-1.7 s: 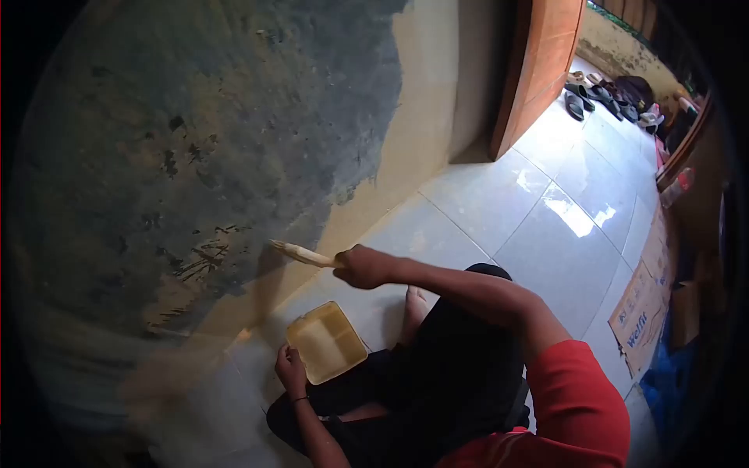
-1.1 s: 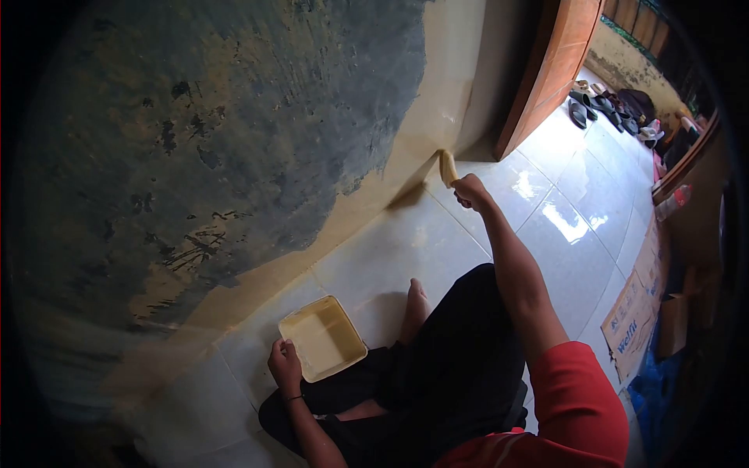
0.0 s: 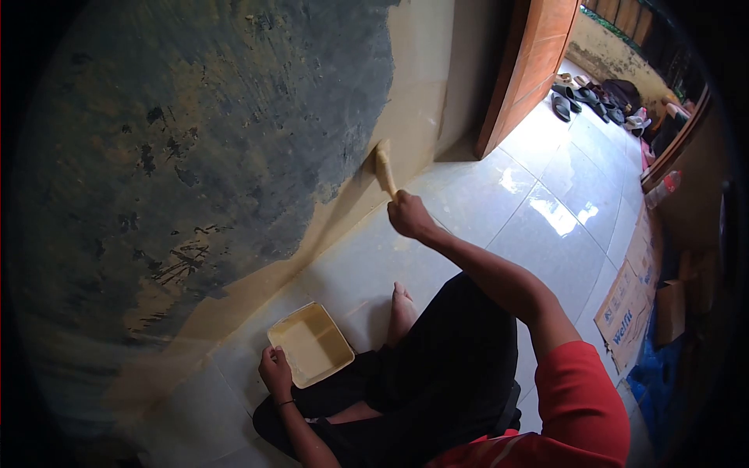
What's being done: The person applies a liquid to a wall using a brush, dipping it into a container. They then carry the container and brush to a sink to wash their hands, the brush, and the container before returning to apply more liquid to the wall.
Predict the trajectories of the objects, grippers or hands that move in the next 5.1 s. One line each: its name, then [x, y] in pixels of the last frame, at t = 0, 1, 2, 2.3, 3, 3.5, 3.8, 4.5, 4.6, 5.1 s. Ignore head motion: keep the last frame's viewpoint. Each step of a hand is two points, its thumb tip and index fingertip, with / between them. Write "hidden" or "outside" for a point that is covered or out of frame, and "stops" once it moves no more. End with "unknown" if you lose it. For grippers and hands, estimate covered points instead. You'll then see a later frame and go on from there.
wide wooden paintbrush: [385, 171] [381, 226] [394, 188] [369, 209] [314, 240] [410, 174] [426, 167] [460, 96] [456, 94] [384, 117]
right hand: [391, 203]/[398, 207] [406, 231]/[412, 233] [400, 209]/[404, 216] [379, 231]/[388, 236] [344, 249]/[340, 241] [425, 195]/[427, 197] [434, 188]/[436, 193] [465, 113]/[469, 125] [460, 113]/[465, 123] [398, 160]/[403, 163]

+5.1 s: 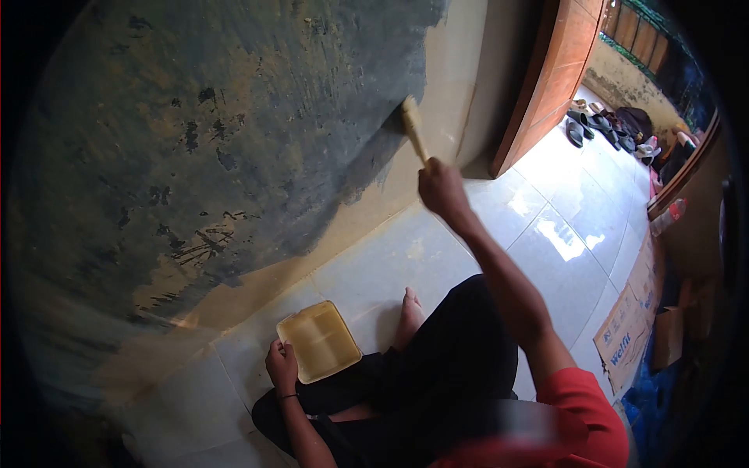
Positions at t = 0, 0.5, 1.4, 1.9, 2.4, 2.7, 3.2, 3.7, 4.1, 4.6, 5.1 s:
wide wooden paintbrush: [414, 129] [326, 225] [482, 102] [478, 86] [411, 101] [381, 159] [422, 195] [476, 105] [470, 63] [410, 95] [430, 187]
right hand: [425, 169]/[428, 173] [352, 262]/[356, 255] [488, 119]/[490, 127] [484, 105]/[485, 118] [419, 144]/[428, 149] [402, 200]/[412, 196] [432, 212]/[438, 226] [481, 115]/[482, 119] [476, 85]/[477, 103] [428, 139]/[439, 135] [445, 208]/[455, 212]

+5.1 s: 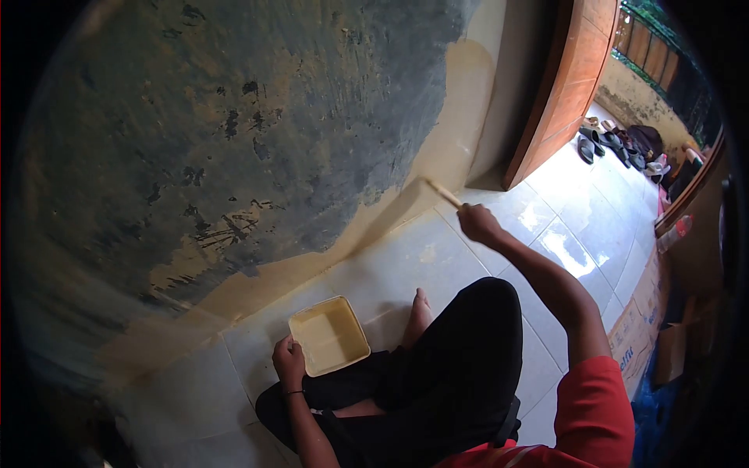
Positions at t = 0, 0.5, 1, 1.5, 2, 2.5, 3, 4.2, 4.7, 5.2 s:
wide wooden paintbrush: [445, 193] [498, 94] [446, 87] [401, 204] [321, 319] [333, 331] [313, 329] [325, 329] [325, 336] [330, 317]
left hand: [293, 343]/[291, 336] [293, 342]/[290, 336] [294, 342]/[291, 336] [294, 342]/[291, 336] [293, 343]/[290, 337] [292, 339]/[289, 333] [290, 337]/[288, 333] [301, 335]/[297, 322] [301, 336]/[301, 331] [296, 333]/[292, 325]
right hand: [459, 213]/[468, 217] [498, 109]/[500, 116] [460, 128]/[470, 128] [423, 230]/[429, 228] [335, 326]/[341, 335] [348, 330]/[350, 344] [337, 337]/[342, 348] [357, 336]/[364, 334] [358, 338]/[365, 337] [369, 333]/[371, 328]

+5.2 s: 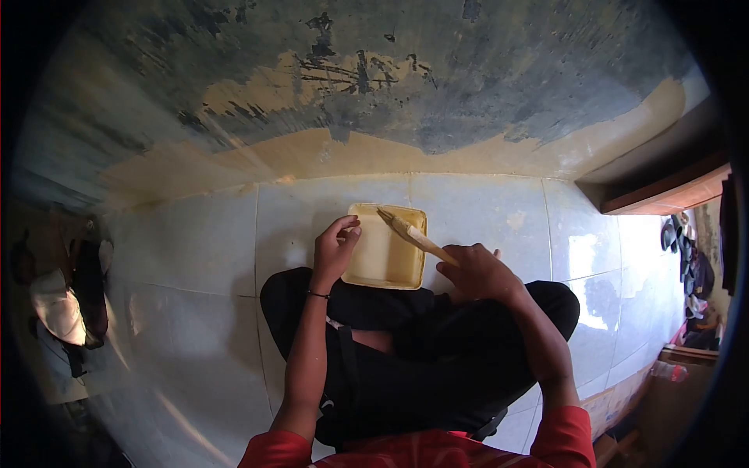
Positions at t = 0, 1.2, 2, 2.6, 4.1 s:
wide wooden paintbrush: [410, 233] [355, 251] [360, 261] [386, 240] [374, 244]
left hand: [358, 230]/[355, 217] [336, 230]/[341, 227] [335, 234]/[343, 228] [335, 244]/[338, 235] [331, 244]/[336, 240]
right hand: [444, 275]/[446, 270] [375, 255]/[380, 263] [385, 276]/[387, 284] [412, 275]/[411, 274] [395, 265]/[385, 284]

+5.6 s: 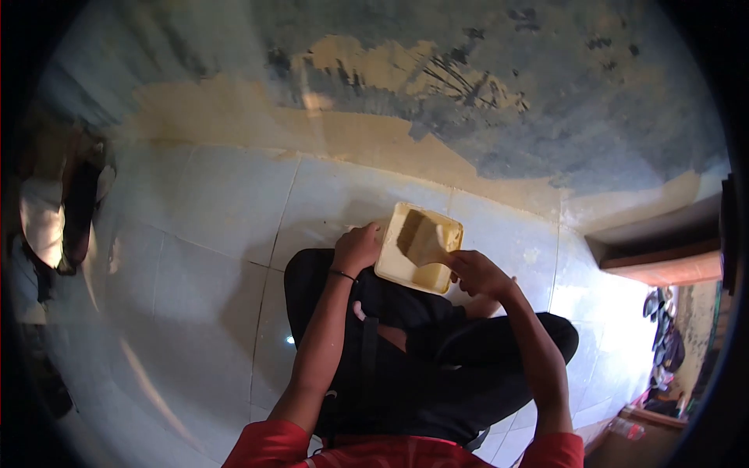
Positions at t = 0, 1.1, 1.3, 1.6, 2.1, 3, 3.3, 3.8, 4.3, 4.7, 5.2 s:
wide wooden paintbrush: [427, 243] [266, 112] [305, 114] [407, 129] [560, 193] [383, 224] [289, 163] [260, 145] [256, 133] [290, 134] [366, 135]
left hand: [373, 237]/[376, 229] [370, 233]/[373, 229] [373, 236]/[375, 229] [370, 238]/[372, 232] [370, 243]/[372, 232] [403, 244]/[404, 231] [304, 184]/[302, 173] [278, 155]/[276, 153] [273, 147]/[269, 142] [307, 155]/[300, 143] [391, 168]/[369, 149]
right hand: [450, 261]/[450, 275] [282, 136]/[292, 132] [322, 141]/[331, 136] [428, 165]/[431, 160] [570, 226]/[569, 226] [416, 300]/[417, 261] [439, 327]/[437, 300] [436, 325]/[437, 300] unknown

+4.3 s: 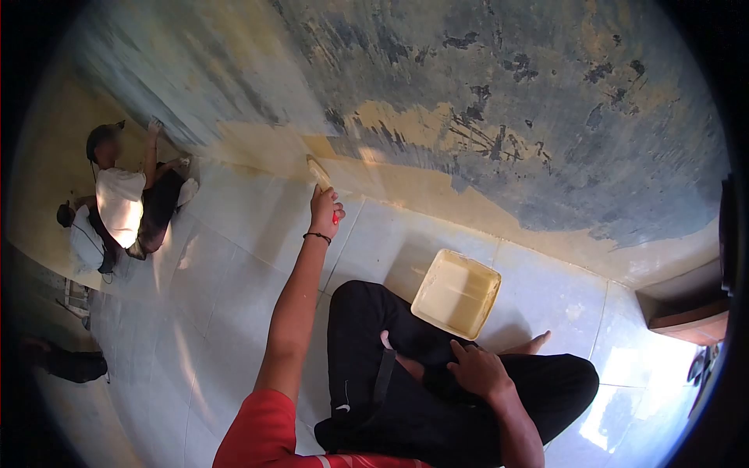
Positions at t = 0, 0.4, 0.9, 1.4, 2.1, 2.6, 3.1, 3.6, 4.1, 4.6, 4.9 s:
wide wooden paintbrush: [320, 177] [347, 180] [410, 186] [488, 207] [359, 188] [328, 175] [337, 182] [400, 198] [456, 224] [333, 207] [336, 194]
left hand: [333, 190]/[330, 186] [360, 200]/[356, 189] [429, 218]/[414, 198] [506, 246]/[485, 221] [376, 212]/[373, 201] [345, 191]/[341, 186] [352, 196]/[346, 191] [416, 225]/[410, 208] [458, 265]/[455, 236] [345, 227]/[342, 216] [348, 209]/[346, 203]

